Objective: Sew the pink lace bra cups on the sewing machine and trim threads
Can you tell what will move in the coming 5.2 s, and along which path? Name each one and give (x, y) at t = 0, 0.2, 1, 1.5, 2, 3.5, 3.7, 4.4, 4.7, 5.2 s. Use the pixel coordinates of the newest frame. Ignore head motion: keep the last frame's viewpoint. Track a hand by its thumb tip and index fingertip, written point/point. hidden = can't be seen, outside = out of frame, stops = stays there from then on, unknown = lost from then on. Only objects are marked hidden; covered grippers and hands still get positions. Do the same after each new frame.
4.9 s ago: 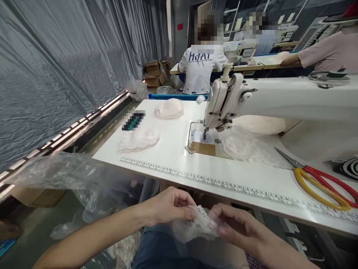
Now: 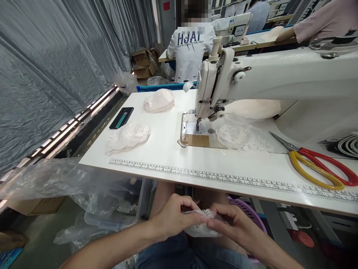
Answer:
pink lace bra cup: (201, 223) (202, 225) (212, 234) (202, 227) (201, 227) (205, 236) (204, 237) (200, 232) (194, 219) (183, 144)
left hand: (208, 218)/(204, 221) (211, 223)/(205, 224) (212, 224)/(204, 223) (199, 211)/(189, 212) (194, 210)/(187, 212) (207, 231)/(205, 233) (208, 243)/(205, 235) (203, 226)/(202, 228) (193, 211)/(193, 216) (194, 131)/(192, 133)
right hand: (205, 218)/(214, 229) (209, 223)/(214, 231) (226, 245)/(226, 252) (229, 235)/(221, 220) (247, 261)/(238, 251) (207, 234)/(217, 245) (207, 238)/(216, 247) (204, 229)/(213, 241) (196, 214)/(208, 226) (205, 137)/(209, 146)

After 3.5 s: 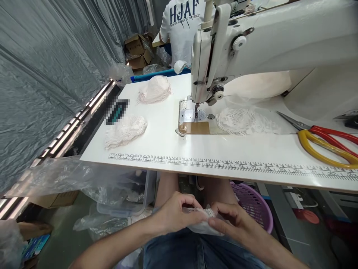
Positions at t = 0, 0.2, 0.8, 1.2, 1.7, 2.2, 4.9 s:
pink lace bra cup: (205, 222) (204, 222) (201, 218) (193, 207) (180, 133) (189, 132) (188, 109)
left hand: (208, 217)/(206, 219) (208, 228)/(205, 221) (203, 212)/(203, 214) (192, 199)/(192, 203) (191, 118)/(189, 120) (199, 120)/(198, 121) (192, 119)/(191, 125)
right hand: (207, 219)/(217, 229) (207, 223)/(216, 231) (204, 216)/(214, 225) (195, 201)/(208, 212) (203, 123)/(208, 132) (210, 126)/(197, 126) unknown

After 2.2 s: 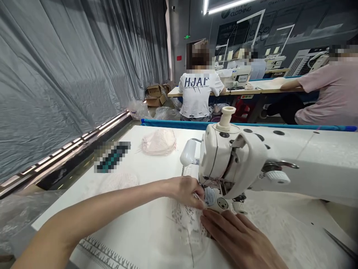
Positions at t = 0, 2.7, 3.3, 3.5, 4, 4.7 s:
pink lace bra cup: (187, 226) (190, 186) (185, 182) (185, 195) (161, 249) hidden
left hand: (203, 208)/(201, 208) (193, 205)/(192, 215) (208, 229)/(196, 204) (202, 229)/(191, 217) (177, 229)/(170, 225) unknown

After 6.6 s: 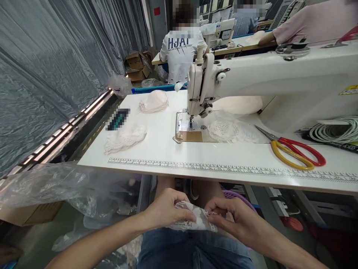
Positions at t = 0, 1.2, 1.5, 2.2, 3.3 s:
pink lace bra cup: (195, 219) (175, 137) (177, 137) (172, 130) (174, 120)
left hand: (199, 219)/(190, 217) (190, 129)/(187, 129) (189, 128)/(189, 125) (193, 134)/(190, 129) (190, 128)/(191, 123)
right hand: (207, 215)/(207, 222) (202, 132)/(195, 134) (194, 147)/(190, 135) (207, 130)/(197, 130) (201, 136)/(193, 133)

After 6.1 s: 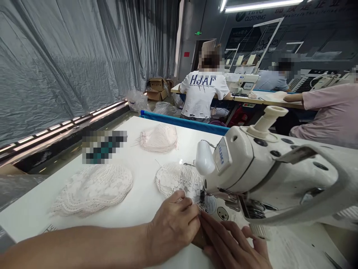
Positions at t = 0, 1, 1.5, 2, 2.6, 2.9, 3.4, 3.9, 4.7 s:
pink lace bra cup: (178, 183) (150, 208) (170, 202) (184, 230) (184, 230) (184, 235) (194, 247) (200, 256) (197, 244)
sheer mesh lining piece: (294, 250) (294, 250) outside hidden outside outside outside hidden outside
left hand: (197, 213)/(195, 221) outside outside unknown

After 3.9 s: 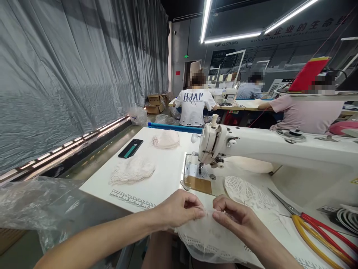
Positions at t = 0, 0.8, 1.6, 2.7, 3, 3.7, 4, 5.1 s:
pink lace bra cup: (209, 237) (207, 231) (206, 211) (207, 210) (208, 205) (210, 207) (211, 208) (199, 186)
sheer mesh lining piece: (211, 235) (204, 200) (202, 182) (202, 177) (203, 175) (204, 174) (204, 173) (198, 164)
left hand: (207, 216)/(203, 220) (196, 184)/(198, 187) (197, 174)/(195, 174) (201, 183)/(197, 181) (194, 175)/(199, 177) (194, 176)/(195, 184) (195, 178)/(197, 183) (198, 173)/(201, 171)
right hand: (212, 208)/(218, 220) (209, 181)/(208, 184) (211, 176)/(207, 172) (202, 189)/(203, 187) (209, 183)/(203, 183) (209, 186)/(203, 189) (210, 186)/(202, 190) (204, 183)/(203, 171)

